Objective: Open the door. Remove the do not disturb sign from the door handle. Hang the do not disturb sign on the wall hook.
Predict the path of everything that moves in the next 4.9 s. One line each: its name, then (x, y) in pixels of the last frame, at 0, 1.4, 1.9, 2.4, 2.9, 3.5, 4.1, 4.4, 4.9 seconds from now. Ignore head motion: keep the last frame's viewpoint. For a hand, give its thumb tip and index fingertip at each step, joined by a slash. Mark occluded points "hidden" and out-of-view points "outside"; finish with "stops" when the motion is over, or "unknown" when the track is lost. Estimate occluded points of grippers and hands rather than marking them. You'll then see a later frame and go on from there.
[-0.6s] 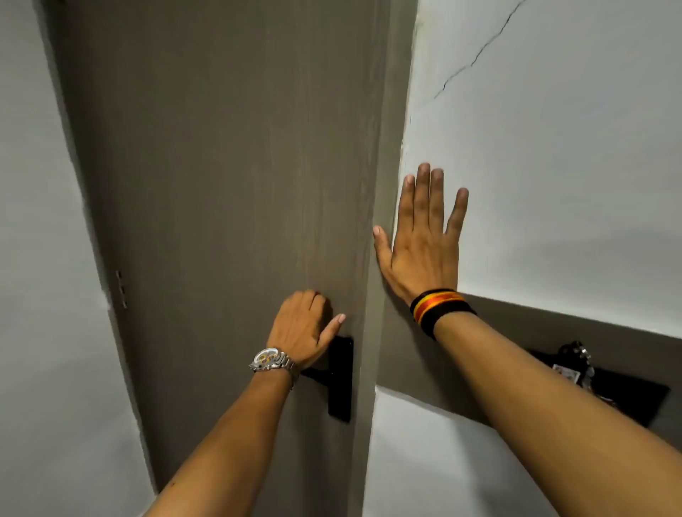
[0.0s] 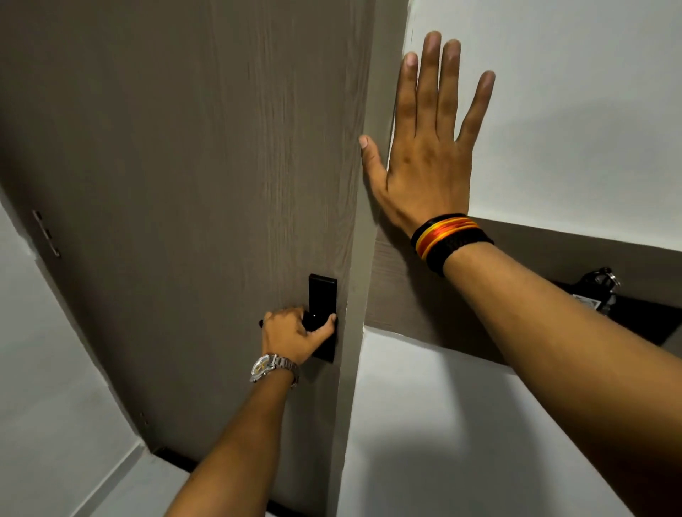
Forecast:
brown wooden door with black lever handle: (202, 203) (148, 170) (67, 207) outside outside (62, 154) (174, 70) (198, 86) (210, 79)
white do not disturb sign: hidden hidden hidden (171, 439) (184, 348) (360, 256) (494, 190) stops
left hand: (334, 319)/(302, 338) (269, 391)/(237, 407) (184, 468)/(165, 431) outside/(124, 454) outside/(133, 444) (204, 452)/(185, 424) (308, 369)/(267, 339) (330, 339)/(288, 328) (332, 321)/(301, 314)
right hand: (367, 128)/(422, 51) (348, 243)/(342, 182) (253, 455)/(254, 437) outside (192, 371)/(189, 360) (328, 238)/(354, 255) (456, 132)/(494, 144) (458, 131)/(498, 150) (455, 130)/(494, 145)

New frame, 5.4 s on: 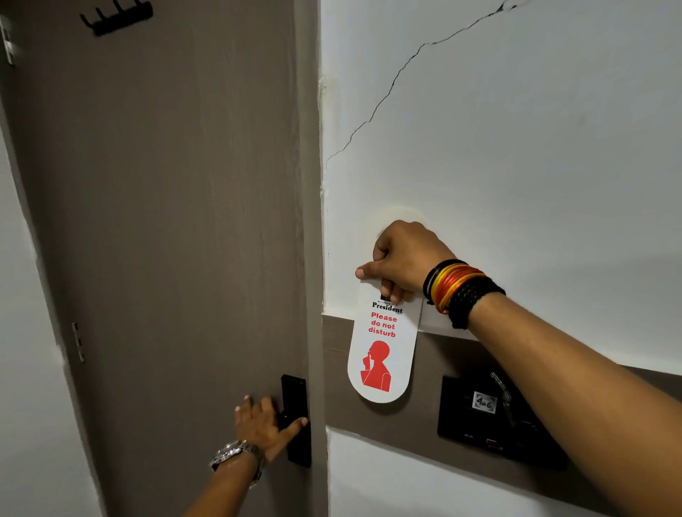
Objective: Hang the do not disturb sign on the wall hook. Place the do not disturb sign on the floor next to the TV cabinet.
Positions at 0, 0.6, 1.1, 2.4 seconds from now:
white do not disturb sign: (388, 307) (387, 306) (511, 330) hidden
left hand: (304, 414)/(276, 412) (357, 318)/(359, 330) (461, 348)/(468, 357) unknown
right hand: (360, 270)/(382, 277) (361, 267)/(378, 279) (549, 348)/(536, 351) unknown

